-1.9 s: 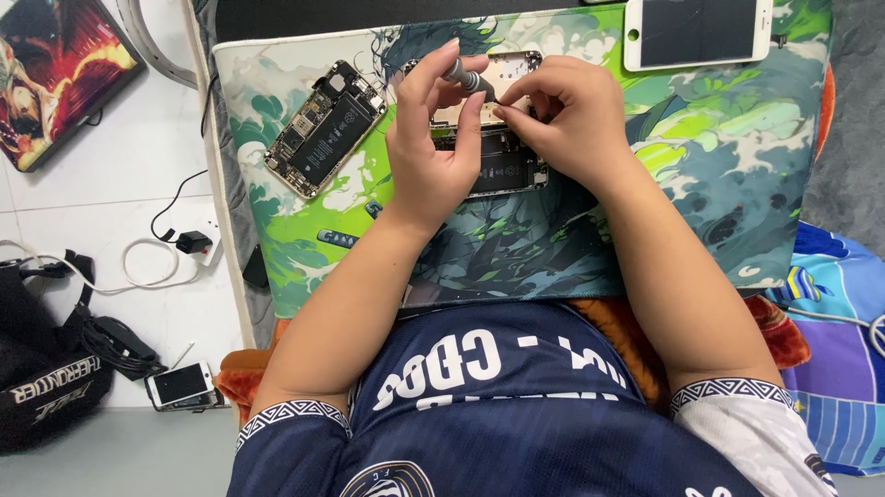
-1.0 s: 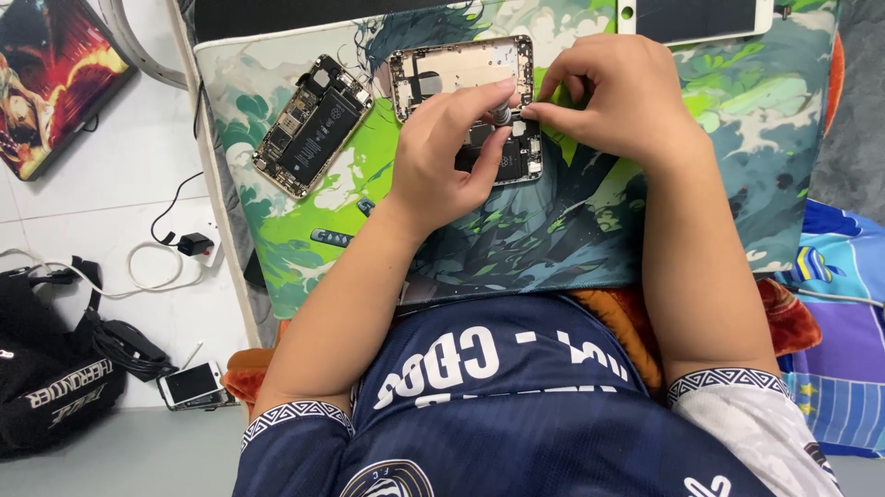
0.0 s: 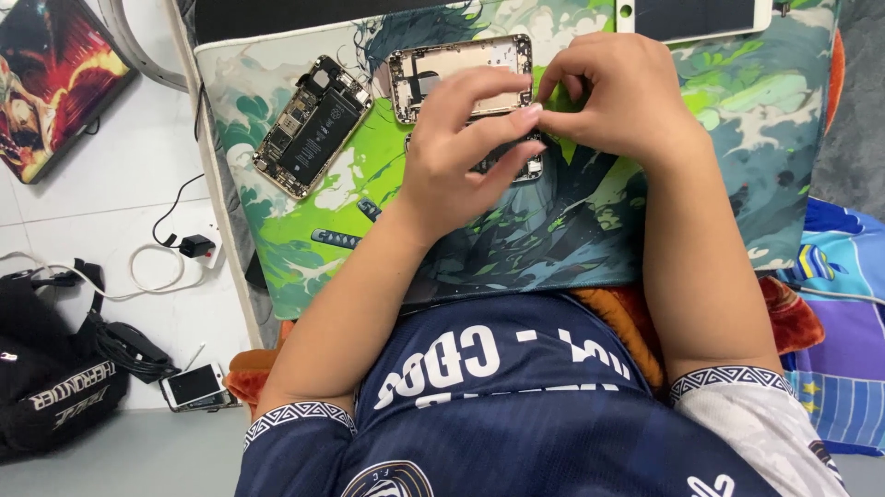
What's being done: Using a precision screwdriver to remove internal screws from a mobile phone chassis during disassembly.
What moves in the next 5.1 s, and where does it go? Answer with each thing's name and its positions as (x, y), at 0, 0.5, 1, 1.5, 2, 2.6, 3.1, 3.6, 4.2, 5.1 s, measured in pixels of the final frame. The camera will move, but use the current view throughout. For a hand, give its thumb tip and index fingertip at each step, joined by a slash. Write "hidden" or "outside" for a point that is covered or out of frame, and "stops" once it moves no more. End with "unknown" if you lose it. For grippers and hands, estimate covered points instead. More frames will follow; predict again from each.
silver precision screwdriver: hidden hidden hidden (500, 100) (439, 48) (422, 42) (455, 69) (476, 85) (452, 72) (480, 89)
left hand: (540, 138)/(538, 112) (553, 128)/(537, 147) (525, 124)/(542, 138) (502, 112)/(502, 71) (454, 70)/(418, 18) (437, 64)/(400, 11) (478, 91)/(427, 38) (490, 104)/(471, 62) (470, 91)/(430, 43) (492, 110)/(483, 62)
right hand: (546, 107)/(546, 104) (547, 114)/(550, 106) (550, 109)/(549, 107) (528, 119)/(553, 105) (521, 127)/(543, 106) (522, 128)/(547, 111) (494, 103)/(504, 103) (498, 107)/(509, 111) (534, 96)/(555, 102) (527, 119)/(553, 110)

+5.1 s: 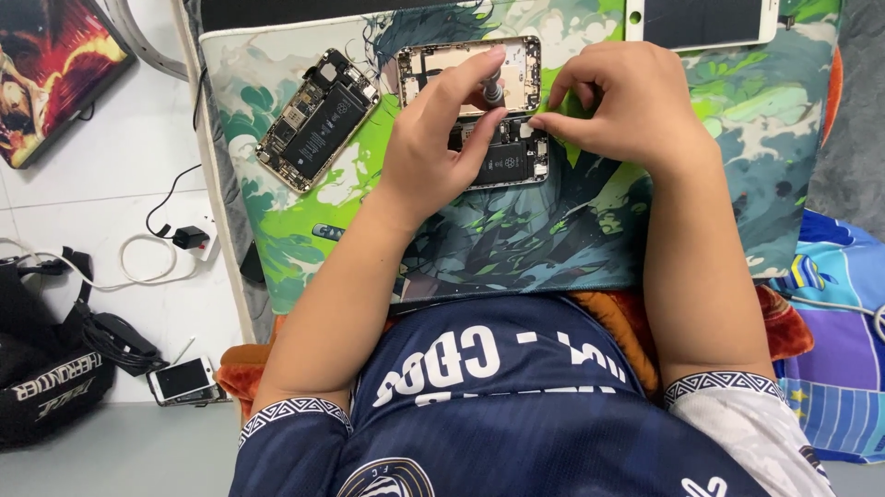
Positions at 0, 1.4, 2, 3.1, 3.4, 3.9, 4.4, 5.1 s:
silver precision screwdriver: (492, 88) hidden (516, 121) (470, 62) (462, 63) (475, 71) stops
left hand: (503, 110)/(498, 61) (547, 110)/(540, 112) (550, 127)/(528, 112) (483, 83)/(462, 33) (483, 84)/(441, 26) (493, 95)/(455, 39) stops
right hand: (534, 120)/(560, 113) (543, 111)/(585, 113) (547, 115)/(567, 115) (536, 116)/(559, 117) (515, 116)/(528, 101) (501, 111)/(510, 112) stops

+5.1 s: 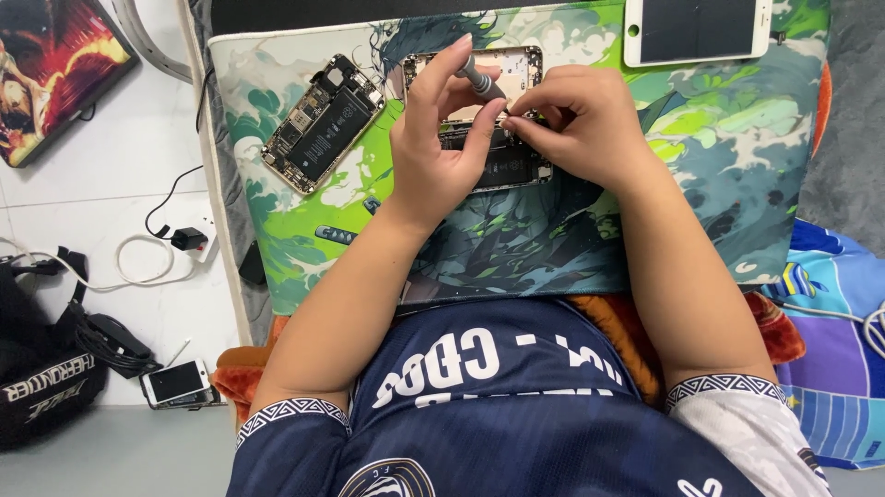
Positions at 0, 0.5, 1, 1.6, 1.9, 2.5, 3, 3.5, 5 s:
silver precision screwdriver: (480, 81) (407, 48) (433, 58) (454, 102) (460, 99) (463, 104) (492, 117) (494, 103) hidden
left hand: (500, 104)/(463, 51) (418, 53)/(348, 15) (451, 77)/(388, 20) (466, 121)/(440, 78) (473, 119)/(451, 76) (475, 123)/(456, 82) (508, 138)/(484, 93) (517, 124)/(472, 65) (550, 139)/(583, 137)
right hand: (502, 116)/(513, 119) (552, 83)/(561, 76) (535, 129)/(556, 112) (536, 128)/(557, 117) (537, 129)/(559, 118) (536, 130)/(557, 119) (542, 128)/(554, 118) (544, 128)/(559, 122) (573, 127)/(557, 120)

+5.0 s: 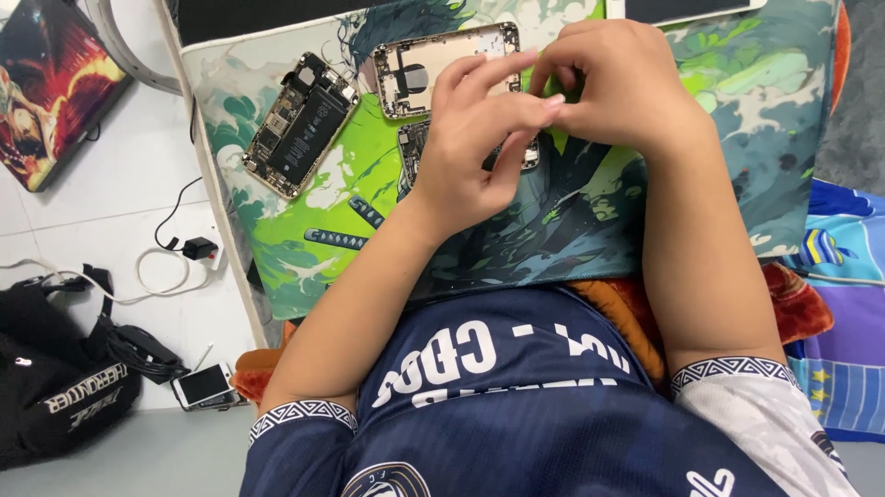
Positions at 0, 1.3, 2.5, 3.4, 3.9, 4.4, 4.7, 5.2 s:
silver precision screwdriver: hidden (534, 111) (415, 37) (433, 36) (430, 44) (430, 43) (430, 42) (433, 49)
opened phone with black battery and logic board: (467, 148) (467, 148) (441, 135) stops
left hand: (523, 123)/(555, 118) (526, 125)/(551, 85) (431, 60)/(397, 12) (448, 60)/(422, 11) (453, 62)/(398, 11) (457, 62)/(392, 5) (460, 65)/(401, 7) (463, 68)/(405, 18)
right hand: (557, 105)/(540, 99) (560, 96)/(550, 95) (482, 171)/(495, 85) (512, 86)/(519, 89) (486, 87)/(497, 78) (482, 87)/(493, 85) (486, 85)/(495, 85) (485, 93)/(494, 66)

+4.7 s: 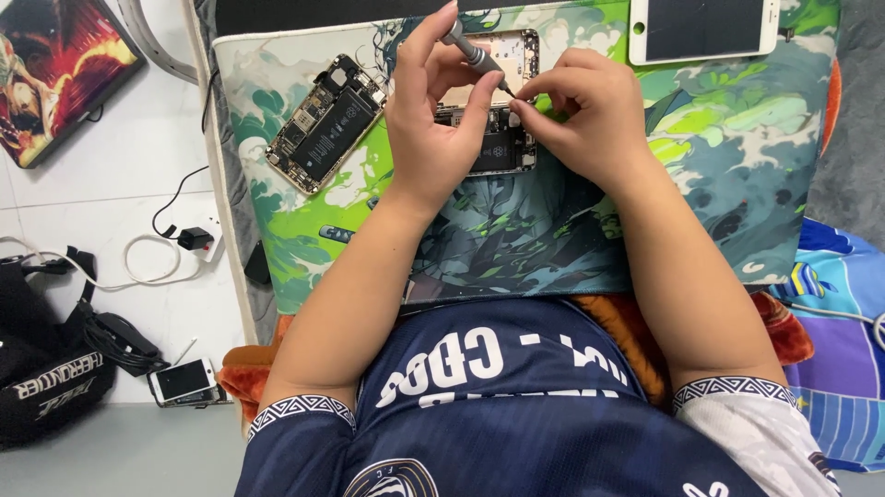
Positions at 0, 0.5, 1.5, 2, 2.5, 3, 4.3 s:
silver precision screwdriver: (474, 54) (477, 61) (521, 134) (531, 153) (533, 159) hidden (456, 42)
left hand: (497, 78)/(454, 18) (500, 81)/(457, 29) (526, 154)/(527, 112) (520, 162)/(543, 135) (559, 178)/(554, 173) (524, 161)/(561, 127) (472, 65)/(436, 17)
right hand: (513, 100)/(521, 100) (511, 107)/(523, 82) (540, 119)/(561, 110) (551, 121)/(561, 115) (538, 118)/(563, 114) (563, 124)/(557, 110) (523, 102)/(533, 101)

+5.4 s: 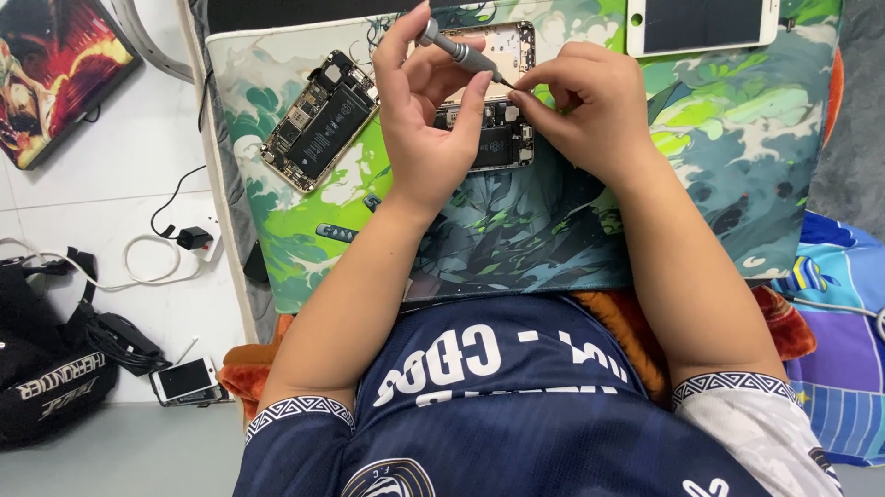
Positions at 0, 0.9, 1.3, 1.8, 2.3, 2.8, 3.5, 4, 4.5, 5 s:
silver precision screwdriver: (463, 54) (450, 53) (419, 42) (528, 106) (539, 111) (526, 130) (460, 45) (430, 25) (440, 40) (451, 46)
left hand: (483, 78)/(426, 17) (473, 75)/(407, 17) (435, 56)/(359, 8) (535, 120)/(538, 87) (531, 121)/(554, 89) (580, 105)/(560, 111) (478, 66)/(448, 12) (445, 45)/(423, 2) (455, 52)/(391, 3) (462, 57)/(404, 9)
right hand: (512, 89)/(520, 93) (519, 97)/(533, 78) (540, 83)/(544, 95) (548, 98)/(554, 97) (564, 99)/(569, 102) (563, 109)/(554, 95) (532, 101)/(555, 100) (533, 99)/(552, 101) (512, 90)/(524, 81) (506, 94)/(516, 94)

